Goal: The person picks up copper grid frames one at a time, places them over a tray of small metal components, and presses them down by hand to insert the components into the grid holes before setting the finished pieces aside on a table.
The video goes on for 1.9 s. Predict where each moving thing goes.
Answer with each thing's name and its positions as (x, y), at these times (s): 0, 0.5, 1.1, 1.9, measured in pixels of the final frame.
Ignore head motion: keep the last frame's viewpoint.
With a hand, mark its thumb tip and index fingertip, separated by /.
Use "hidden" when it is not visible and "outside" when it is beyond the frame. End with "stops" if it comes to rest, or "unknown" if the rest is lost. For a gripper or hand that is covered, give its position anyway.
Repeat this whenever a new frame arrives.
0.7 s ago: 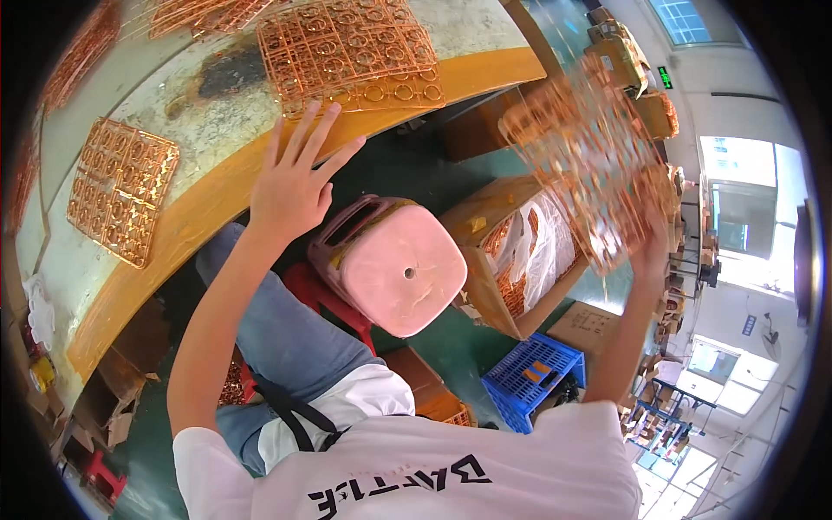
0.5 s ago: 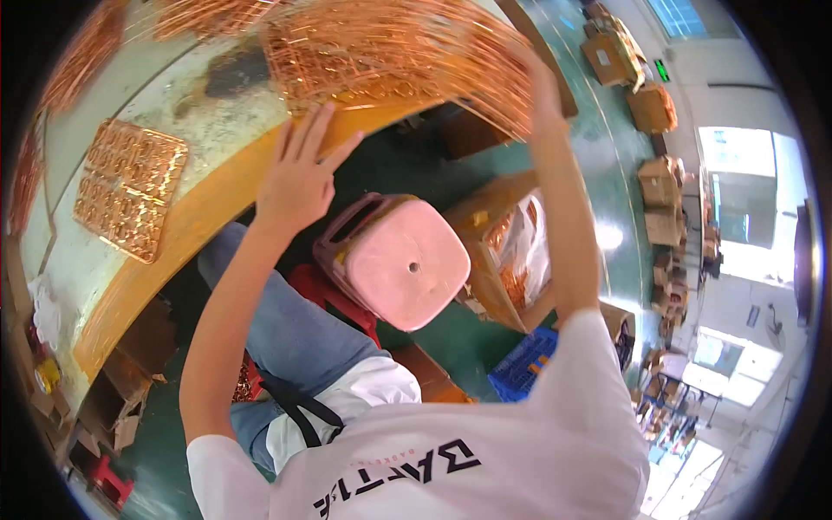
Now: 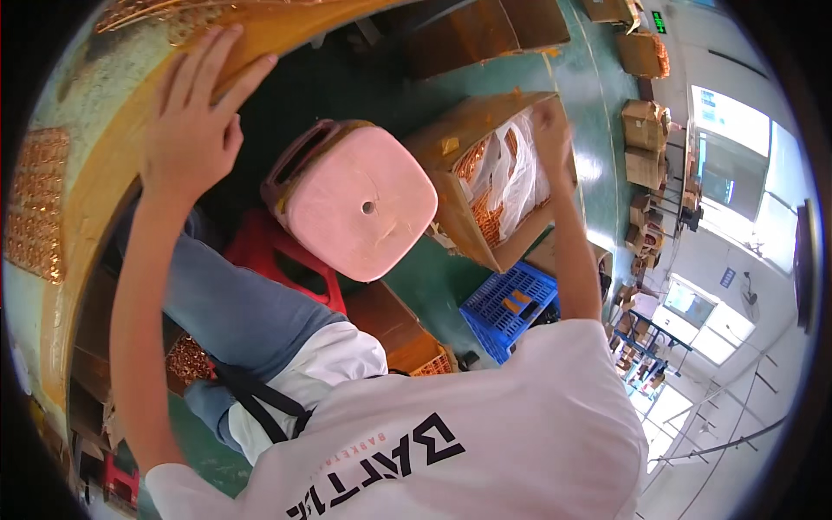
bunch of copper grid frames: (485, 211) (483, 213) (504, 230) outside
left hand: (214, 113)/(268, 54) (208, 117)/(250, 57) (213, 118)/(249, 59) (243, 126)/(274, 75)
right hand: (524, 110)/(523, 108) (486, 208)/(485, 203) (528, 230)/(521, 222) outside

